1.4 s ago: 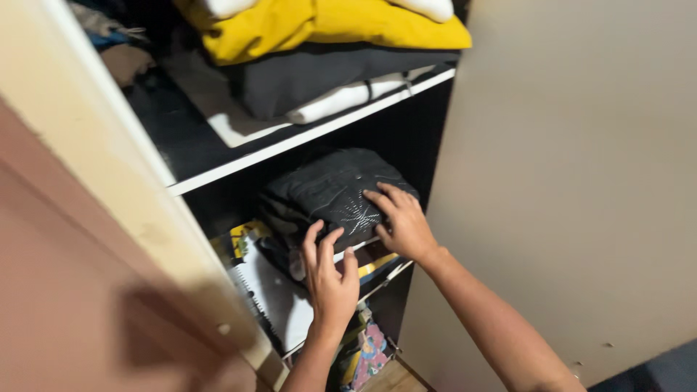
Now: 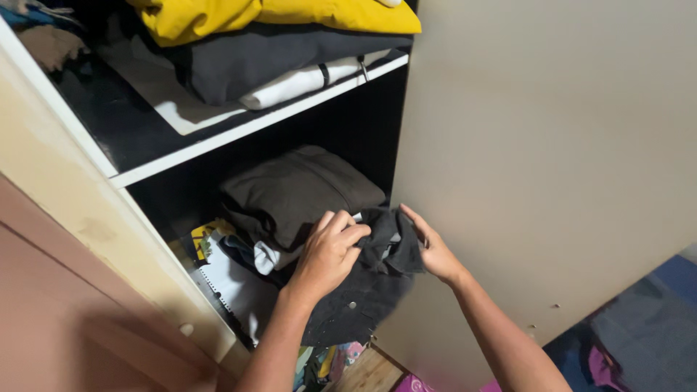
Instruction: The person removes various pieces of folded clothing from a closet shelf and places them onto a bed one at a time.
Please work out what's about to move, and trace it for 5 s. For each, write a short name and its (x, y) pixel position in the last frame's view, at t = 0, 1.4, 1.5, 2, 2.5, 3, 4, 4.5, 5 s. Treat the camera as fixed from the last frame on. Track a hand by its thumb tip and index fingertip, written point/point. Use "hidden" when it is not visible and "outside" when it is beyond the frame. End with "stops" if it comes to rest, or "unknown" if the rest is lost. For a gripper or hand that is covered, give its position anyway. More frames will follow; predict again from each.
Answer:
black button-up jacket with web print: (359, 281) outside outside outside outside (661, 346) stops
dark brown pants: (300, 191) (300, 191) (300, 191) (300, 191) (300, 191) (300, 191) (300, 191) (299, 194) (318, 235)
left hand: (357, 247)/(367, 232) (669, 349)/(648, 327) (679, 380)/(662, 357) outside outside outside (333, 273)/(334, 258) (304, 265)/(277, 242) (240, 266)/(231, 249)
right hand: (400, 244)/(401, 207) outside outside outside outside outside (363, 250)/(351, 234) (337, 220)/(315, 194) (423, 279)/(404, 250)

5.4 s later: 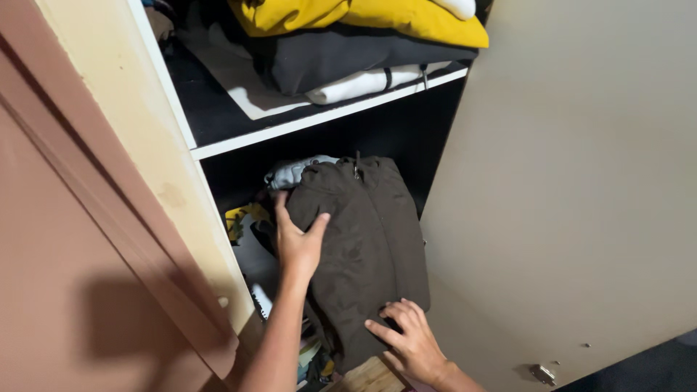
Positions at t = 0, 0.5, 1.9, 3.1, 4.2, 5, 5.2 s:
dark brown pants: (359, 256) (362, 283) outside outside outside stops
light gray sweatpants: (296, 172) (296, 172) (296, 172) (296, 172) (296, 172) (336, 202) (334, 200)
left hand: (323, 214)/(285, 194) (361, 246)/(362, 234) outside outside (576, 313)/(587, 302) (334, 268)/(314, 247) (330, 260)/(303, 240)
right hand: (392, 352)/(370, 326) (423, 258)/(412, 226) outside outside (635, 323)/(626, 310) (360, 235)/(345, 206) (360, 219)/(345, 202)

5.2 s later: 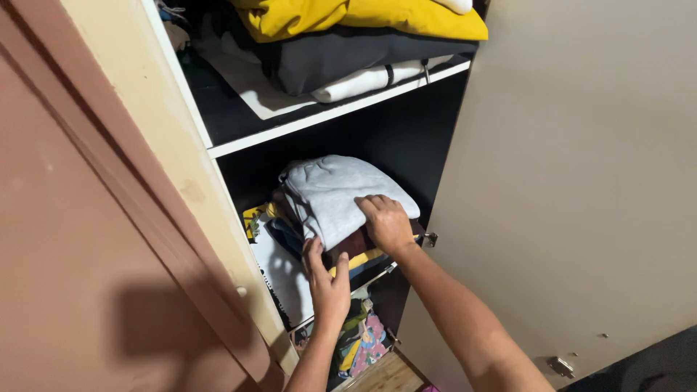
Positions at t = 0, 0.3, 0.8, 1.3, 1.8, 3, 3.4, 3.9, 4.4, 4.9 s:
light gray sweatpants: (346, 196) (343, 189) (365, 262) (371, 261) (420, 312) outside outside outside outside outside
left hand: (343, 255)/(317, 236) (323, 248)/(308, 234) (311, 225)/(281, 219) (348, 237)/(317, 218) (418, 275)/(404, 256) outside outside outside outside outside
right hand: (372, 215)/(357, 198) (399, 196)/(386, 177) (415, 322)/(395, 302) (409, 247)/(427, 222) (468, 298)/(467, 299) outside outside outside outside outside

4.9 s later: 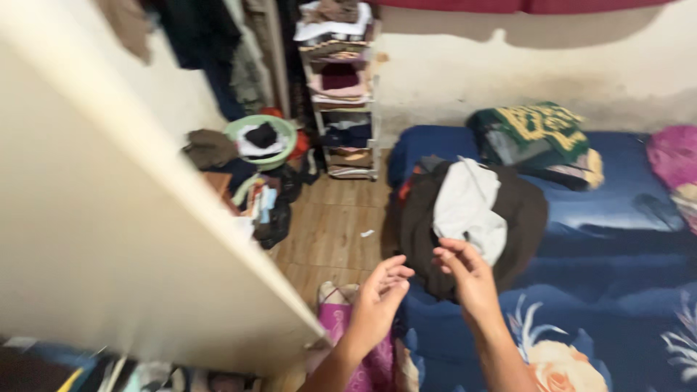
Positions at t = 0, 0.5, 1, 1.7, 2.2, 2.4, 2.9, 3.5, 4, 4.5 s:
left hand: (405, 285)/(404, 259) outside/(157, 379) unknown
right hand: (445, 254)/(442, 242) (228, 335)/(219, 322) outside unknown

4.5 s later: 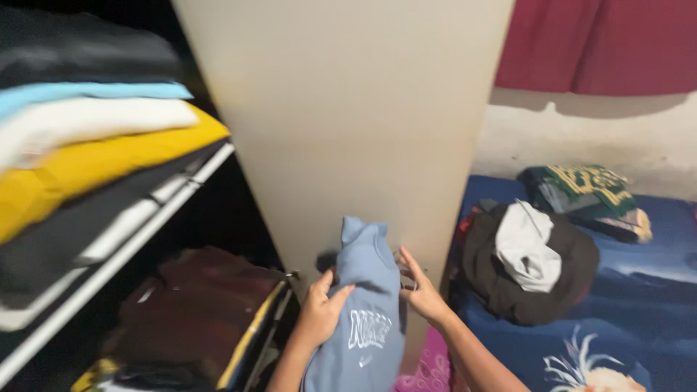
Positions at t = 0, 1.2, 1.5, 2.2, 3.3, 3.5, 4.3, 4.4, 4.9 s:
blue Nike sweatshirt: (362, 316) (513, 329) (522, 282) (522, 247) stops
black leather jacket: (87, 52) (87, 52) (87, 52) (87, 52) (87, 52) (87, 52) (69, 72) (72, 60) (122, 62)
left hand: (350, 288)/(350, 270) (483, 307)/(475, 311) (509, 244)/(507, 252) (485, 279)/(472, 255) (269, 246)/(261, 224) (180, 218)/(144, 193) (138, 175)/(65, 157) (121, 175)/(64, 154) (128, 143)/(41, 117)
right hand: (397, 293)/(403, 250) (545, 336)/(546, 332) (569, 266)/(571, 259) (531, 298)/(535, 286) (318, 226)/(312, 221) (231, 221)/(222, 206) (154, 96)/(123, 63) (159, 80)/(128, 52) (223, 101)/(195, 65)

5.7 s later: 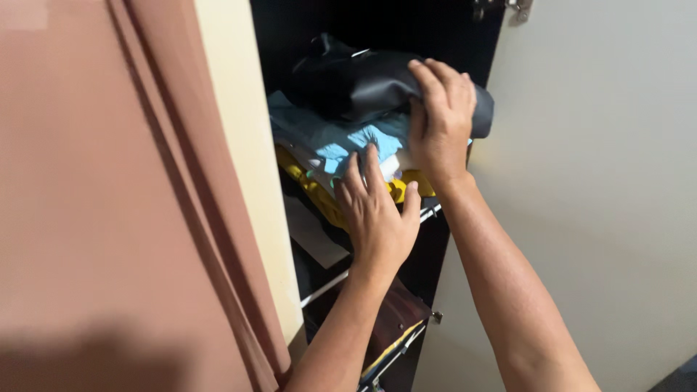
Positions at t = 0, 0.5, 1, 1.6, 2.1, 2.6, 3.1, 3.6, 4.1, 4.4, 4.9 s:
black leather jacket: (376, 85) (347, 80) (369, 61) (489, 120) (447, 202) (529, 276) outside outside outside outside outside
left hand: (412, 182)/(367, 142) (385, 158)/(372, 126) (384, 157)/(372, 129) (361, 148)/(354, 140) (430, 153)/(389, 125) (512, 268)/(507, 256) outside outside outside outside outside
right hand: (419, 99)/(415, 63) (380, 120)/(395, 51) (422, 86)/(436, 51) (558, 167)/(603, 144) (464, 270)/(476, 248) (566, 317)/(593, 277) outside/(615, 389) outside outside outside outside

